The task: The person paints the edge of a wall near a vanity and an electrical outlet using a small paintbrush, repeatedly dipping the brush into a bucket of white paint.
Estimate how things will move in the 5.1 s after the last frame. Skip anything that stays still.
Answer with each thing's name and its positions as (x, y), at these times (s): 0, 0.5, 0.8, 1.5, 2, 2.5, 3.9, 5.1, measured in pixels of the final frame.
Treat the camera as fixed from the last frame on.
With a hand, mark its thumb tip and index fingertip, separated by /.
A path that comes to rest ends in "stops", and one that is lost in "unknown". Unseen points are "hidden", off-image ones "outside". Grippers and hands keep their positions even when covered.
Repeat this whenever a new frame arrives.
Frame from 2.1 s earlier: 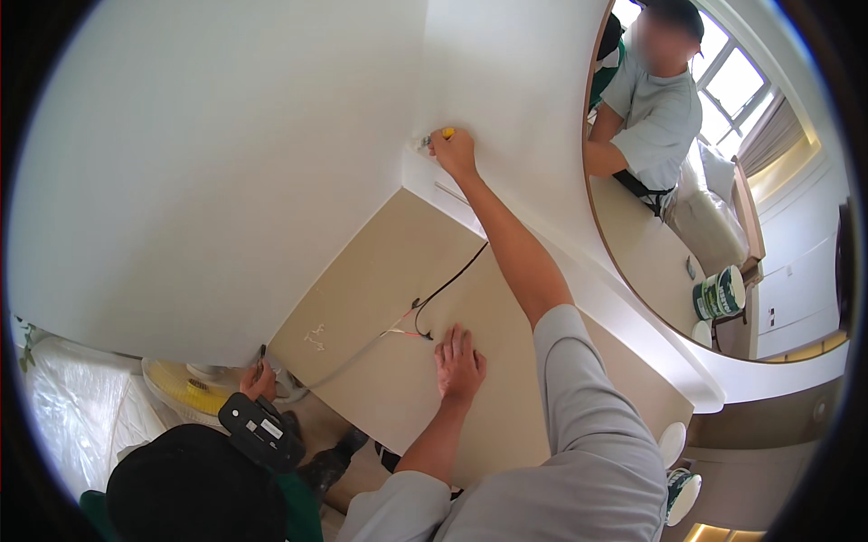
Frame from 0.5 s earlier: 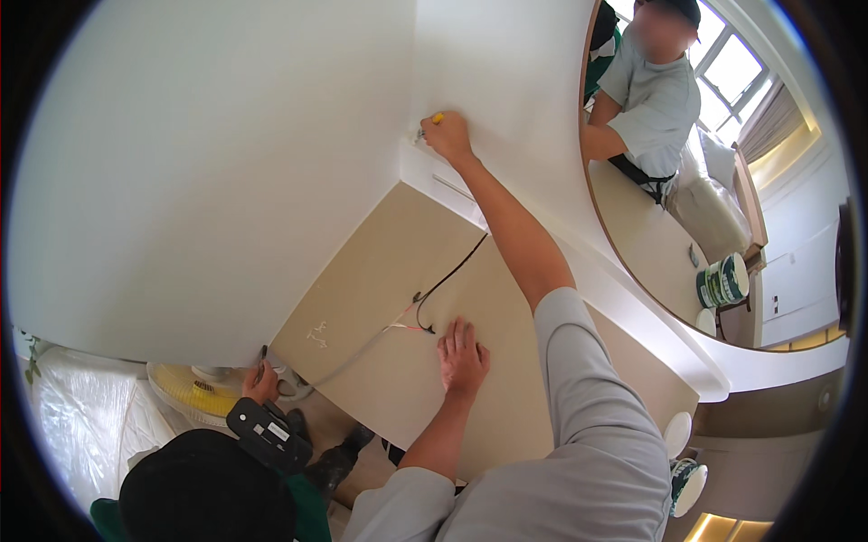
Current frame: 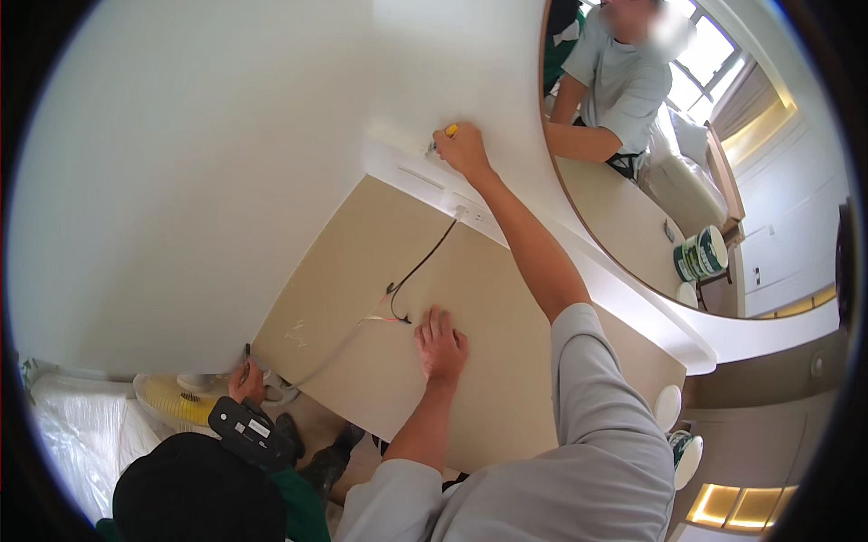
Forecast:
small yellow-handled paintbrush: (442, 138) (479, 150) (407, 128) (482, 179) (399, 156) (366, 153) (480, 196) (404, 153)
left hand: (455, 331)/(443, 312) (453, 330)/(440, 311) (457, 331)/(444, 312) (456, 330)/(445, 311) (448, 332)/(437, 311) (444, 335)/(434, 314) (438, 330)/(431, 310) (444, 334)/(435, 314)
right hand: (438, 133)/(444, 148) (472, 149)/(467, 151) (405, 128)/(403, 127) (479, 179)/(482, 176) (391, 168)/(394, 162) (359, 162)/(360, 158) (478, 210)/(479, 204) (394, 168)/(394, 161)

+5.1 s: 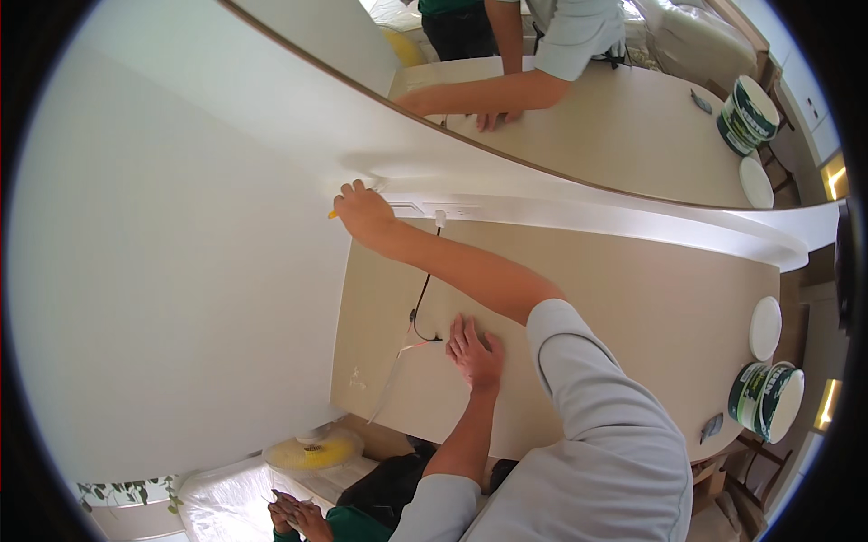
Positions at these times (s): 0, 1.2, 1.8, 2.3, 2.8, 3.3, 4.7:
small yellow-handled paintbrush: (354, 198) (514, 213) (487, 215) (365, 220) (364, 203) (382, 199) (341, 187)
right hand: (353, 216)/(351, 210) (516, 231)/(509, 217) (487, 234)/(481, 218) (373, 236)/(359, 220) (363, 222)/(361, 213) (380, 217)/(381, 209) (336, 190)/(336, 185)

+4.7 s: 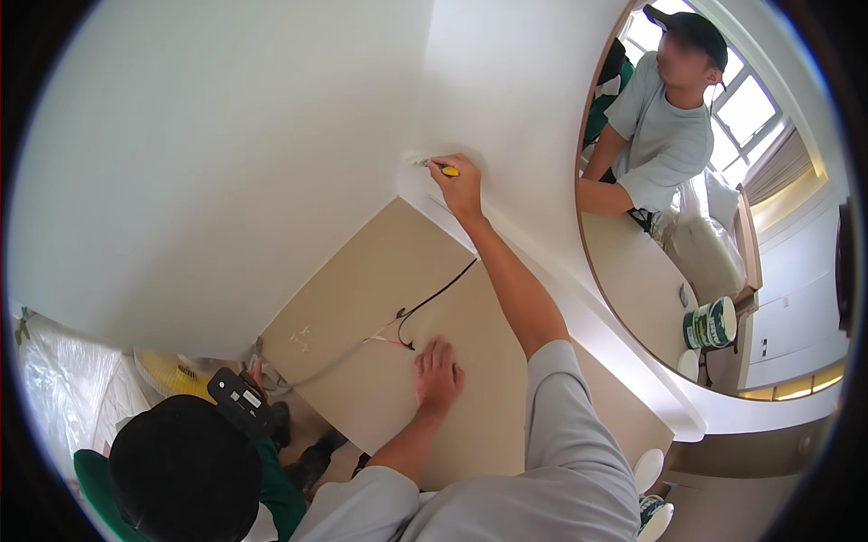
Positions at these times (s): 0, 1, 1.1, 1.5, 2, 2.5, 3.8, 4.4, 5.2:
small yellow-handled paintbrush: (437, 167) (434, 158) (431, 159) (428, 158) (429, 151) (427, 152) (552, 258) (608, 317) (570, 297)
right hand: (431, 165)/(433, 161) (428, 157)/(430, 153) (428, 158)/(430, 153) (423, 159)/(423, 156) (420, 155)/(421, 151) (420, 156)/(422, 150) (544, 259)/(546, 255) (604, 318)/(607, 313) (564, 296)/(569, 290)

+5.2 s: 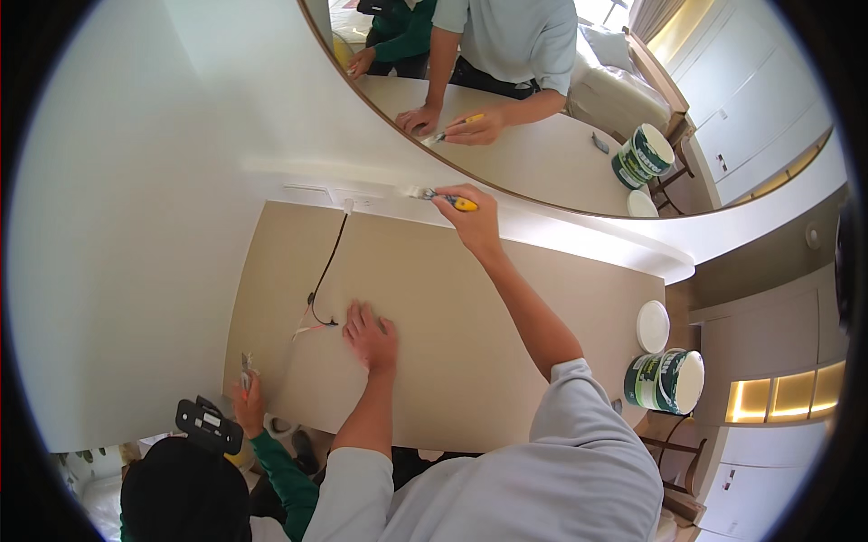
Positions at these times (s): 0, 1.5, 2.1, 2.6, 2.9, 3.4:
small yellow-handled paintbrush: (443, 199) (289, 206) (282, 207) (294, 206) (287, 217) (296, 207)
right hand: (436, 202)/(439, 193) (297, 218)/(288, 216) (293, 215)/(286, 213) (303, 217)/(296, 214) (298, 220)/(289, 218) (306, 216)/(299, 214)

